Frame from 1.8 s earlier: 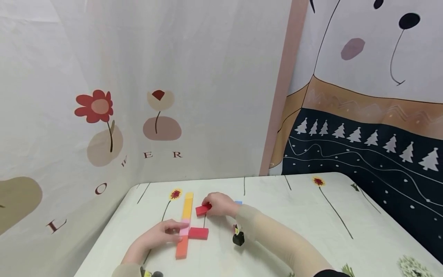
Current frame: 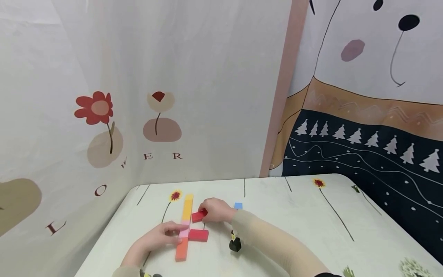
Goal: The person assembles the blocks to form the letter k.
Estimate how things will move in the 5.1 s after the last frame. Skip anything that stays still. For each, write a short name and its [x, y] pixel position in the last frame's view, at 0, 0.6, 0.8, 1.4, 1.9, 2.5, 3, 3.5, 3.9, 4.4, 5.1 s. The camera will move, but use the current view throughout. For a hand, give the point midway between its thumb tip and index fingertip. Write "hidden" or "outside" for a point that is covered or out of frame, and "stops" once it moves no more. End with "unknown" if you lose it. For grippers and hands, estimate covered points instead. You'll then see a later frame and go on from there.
right hand: [194, 218] [193, 218] [193, 218] [193, 218] [207, 209] [224, 203] [231, 206] [231, 209] [231, 208] [232, 206] [228, 205]

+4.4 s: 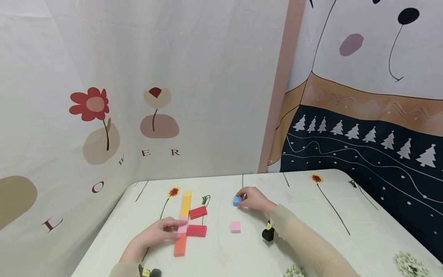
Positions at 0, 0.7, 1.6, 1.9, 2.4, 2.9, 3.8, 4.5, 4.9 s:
small blue block: [237, 201] [234, 200] [224, 201] [221, 203] [218, 206] [215, 207] [213, 208] stops
right hand: [230, 202] [226, 201] [217, 203] [213, 205] [210, 207] [208, 208] [206, 210] stops

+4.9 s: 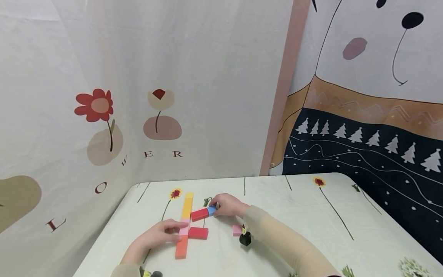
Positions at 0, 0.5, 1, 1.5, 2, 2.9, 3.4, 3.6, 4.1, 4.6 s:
right hand: [205, 213] [204, 212] [204, 213] [205, 211] [216, 209] [230, 231] [230, 231] [231, 230] [230, 230] [226, 231]

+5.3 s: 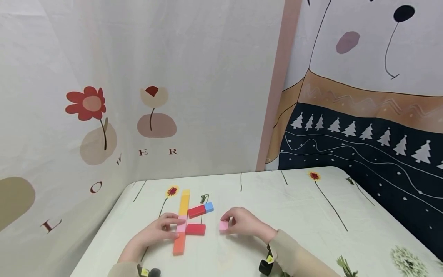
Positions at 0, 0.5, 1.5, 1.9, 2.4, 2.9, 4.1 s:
small pink block: [224, 226] [218, 227] [213, 229] [212, 228] stops
right hand: [216, 228] [211, 230] [206, 231] [204, 232] stops

